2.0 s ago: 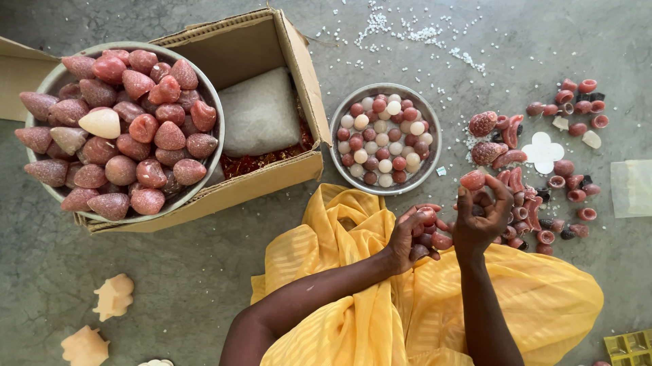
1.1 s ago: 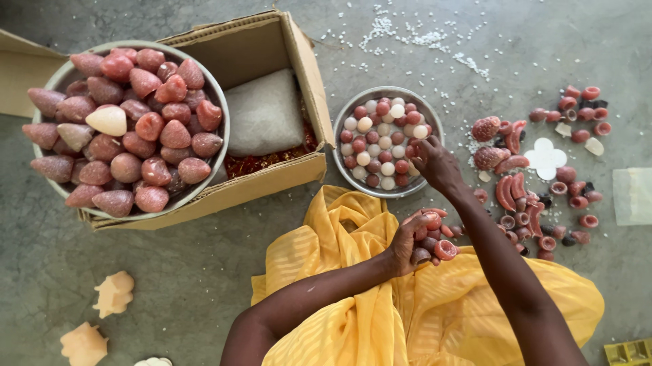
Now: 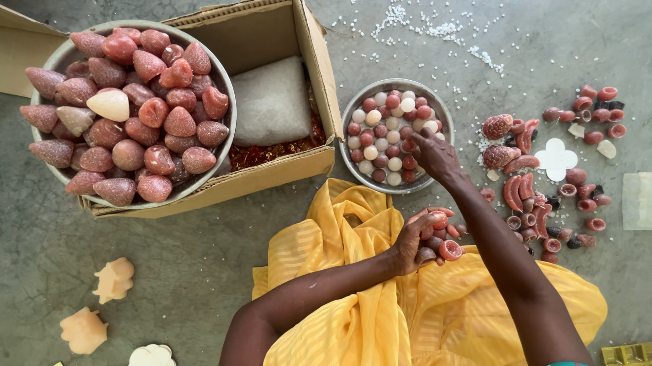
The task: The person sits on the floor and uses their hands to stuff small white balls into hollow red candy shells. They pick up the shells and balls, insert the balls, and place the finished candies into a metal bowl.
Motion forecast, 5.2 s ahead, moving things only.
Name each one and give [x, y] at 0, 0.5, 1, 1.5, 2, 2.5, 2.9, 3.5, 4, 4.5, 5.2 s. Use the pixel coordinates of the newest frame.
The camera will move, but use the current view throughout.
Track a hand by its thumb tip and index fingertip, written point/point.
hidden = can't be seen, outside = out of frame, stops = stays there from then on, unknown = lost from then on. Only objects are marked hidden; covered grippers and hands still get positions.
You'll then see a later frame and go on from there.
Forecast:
handful of hollow red candy shells: [438, 240] [438, 239] [438, 240] [433, 234] [430, 231] [420, 221] [413, 225] [420, 234] [419, 229] [416, 228] [415, 235]
hollow red candy shell: hidden hidden hidden hidden hidden hidden [434, 222] [425, 126] [399, 121] [397, 122] hidden
left hand: [436, 214]/[448, 214] [435, 214]/[446, 214] [436, 215]/[448, 214] [429, 209]/[442, 207] [424, 206]/[437, 204] [416, 201]/[428, 200] [410, 200]/[418, 196] [419, 208]/[425, 207] [417, 205]/[425, 204] [410, 200]/[423, 199] [410, 203]/[427, 214]
right hand: [411, 152]/[409, 136] [423, 135]/[423, 133] [415, 145]/[414, 131] [386, 153]/[386, 139] [389, 150]/[390, 134] [430, 255]/[417, 233] [434, 236]/[436, 221] [409, 133]/[414, 117] [396, 124]/[397, 117] [398, 128]/[398, 120] [421, 206]/[414, 199]

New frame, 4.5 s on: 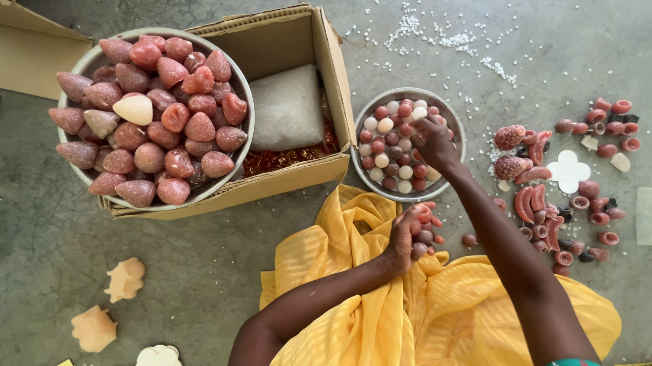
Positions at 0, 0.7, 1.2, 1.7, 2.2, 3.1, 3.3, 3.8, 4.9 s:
handful of hollow red candy shells: [425, 235] [423, 242] [426, 243] [425, 244] [424, 242] [425, 244] [426, 248] [438, 243] [498, 242]
hollow red candy shell: hidden hidden [433, 214] [417, 145] [413, 141] [421, 144] hidden hidden hidden
left hand: [419, 207]/[432, 206] [419, 209]/[435, 221] [426, 217]/[433, 224] [428, 214]/[434, 229] [427, 213]/[433, 228] [426, 213]/[435, 230] [423, 217]/[434, 235] [348, 188]/[342, 204] [413, 180]/[412, 181]
right hand: [407, 135]/[407, 127] [430, 213]/[423, 206] [436, 221]/[426, 208] [416, 154]/[421, 144] [409, 151]/[413, 139] [418, 143]/[420, 137] [436, 175]/[438, 174] [436, 234]/[432, 231] [524, 232]/[512, 238]

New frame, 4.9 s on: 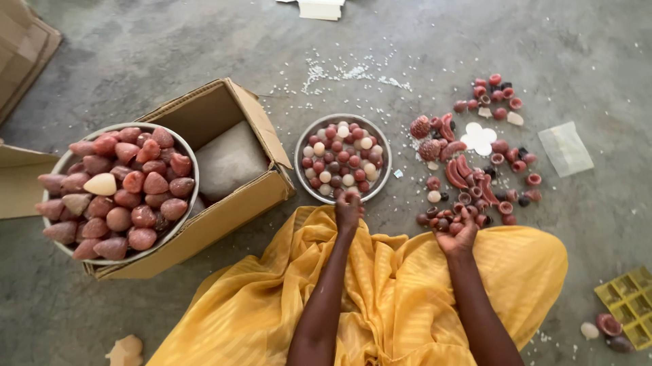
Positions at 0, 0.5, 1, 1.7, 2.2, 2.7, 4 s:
handful of hollow red candy shells: [448, 222] [440, 225] [429, 228] [387, 217] [360, 198] [324, 189] [332, 206]
left hand: [362, 193]/[362, 195] [388, 239]/[392, 236] [393, 258]/[400, 240] [370, 207]/[384, 208] [353, 188]/[358, 184] [307, 181]/[313, 179] [322, 190]/[330, 197]
right hand: [464, 206]/[457, 214] [452, 211]/[447, 222] [432, 208]/[425, 216] [393, 202]/[392, 199] [401, 208]/[403, 205] [404, 215]/[404, 214] [377, 182]/[381, 184]

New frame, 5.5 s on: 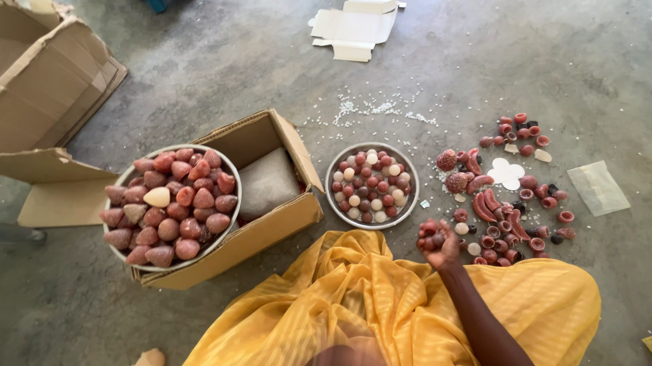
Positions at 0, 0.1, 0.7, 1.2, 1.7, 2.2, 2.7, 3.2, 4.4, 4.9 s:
handful of hollow red candy shells: [432, 237] [441, 220] [400, 227] [365, 215] [363, 216] [356, 215] [353, 215] [347, 211] [348, 217] [351, 218]
left hand: [381, 201]/[387, 201] [384, 199]/[391, 199] [389, 211]/[397, 217] [352, 199]/[357, 192] [345, 198]/[359, 198] [339, 197]/[348, 195] [332, 197]/[344, 195] [327, 196]/[339, 193] [332, 196]/[342, 194] [336, 198]/[344, 201]
right hand: [442, 218]/[429, 218] [455, 204]/[441, 207] [436, 217]/[433, 217] [467, 245]/[497, 237] [473, 216]/[490, 207] [441, 247]/[438, 239] [448, 243]/[445, 241] [468, 239]/[464, 233] [418, 205]/[422, 189] [470, 185]/[468, 185]

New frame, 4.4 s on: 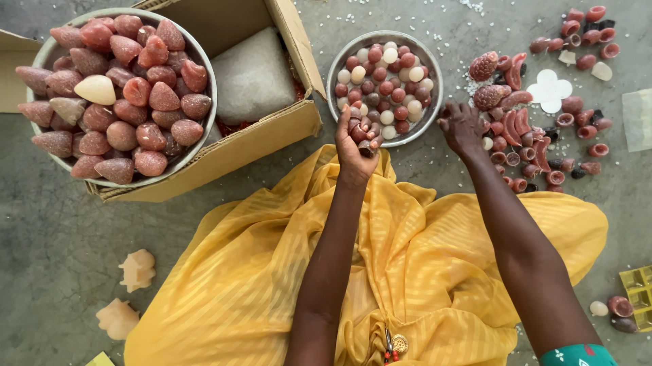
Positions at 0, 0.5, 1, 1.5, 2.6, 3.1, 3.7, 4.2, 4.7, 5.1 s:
handful of hollow red candy shells: [363, 136] [364, 136] [366, 139] [387, 150] [419, 162] [424, 180] [393, 155] [373, 147] [376, 149] [388, 157]
hollow red candy shell: hidden hidden hidden hidden [466, 139] [440, 159] [472, 167] [429, 131] [423, 129] [410, 131]
left hand: [345, 108]/[358, 106] [348, 110]/[358, 115] [351, 114]/[362, 116] [374, 124]/[385, 126] [401, 143]/[423, 139] [426, 155]/[435, 152] [378, 132]/[388, 132] [353, 128]/[363, 127] [356, 132]/[368, 131] [374, 132]/[383, 132]
right hand: [441, 122]/[452, 101] [511, 103]/[509, 101] [514, 109]/[517, 109] [480, 122]/[493, 120] [464, 142]/[477, 131] [440, 167]/[449, 154] [466, 172]/[478, 159] [424, 139]/[436, 127] [420, 136]/[429, 127] [407, 132]/[416, 115]

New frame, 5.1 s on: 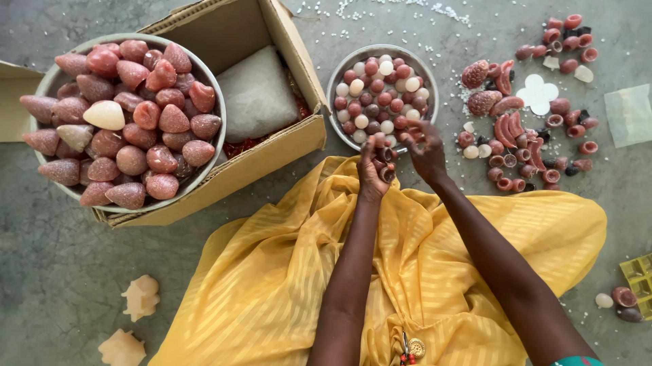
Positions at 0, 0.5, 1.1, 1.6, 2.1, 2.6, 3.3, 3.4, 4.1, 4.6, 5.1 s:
handful of hollow red candy shells: [385, 163] [392, 168] [377, 161] [383, 162] [402, 173] [401, 170] [383, 161] [381, 159] [394, 164] [407, 161] [392, 160]
dark red candy shell: hidden hidden hidden hidden hidden [409, 139] [435, 97] [431, 96] stops
left hand: [370, 139]/[379, 139] [387, 140]/[393, 147] [356, 140]/[370, 143] [359, 138]/[381, 144] [384, 140]/[414, 153] [389, 141]/[409, 152] [366, 138]/[383, 142] [363, 138]/[379, 142] [385, 135]/[405, 136] [400, 138]/[415, 144] [382, 138]/[393, 143]
right hand: [402, 137]/[409, 121] [408, 149]/[411, 135] [422, 124]/[429, 113] [420, 122]/[427, 112] [397, 153]/[390, 142] [409, 145]/[405, 132] [433, 102]/[437, 91] [432, 100]/[436, 90] [400, 153]/[393, 147] [419, 147]/[415, 130] [456, 108]/[457, 99]

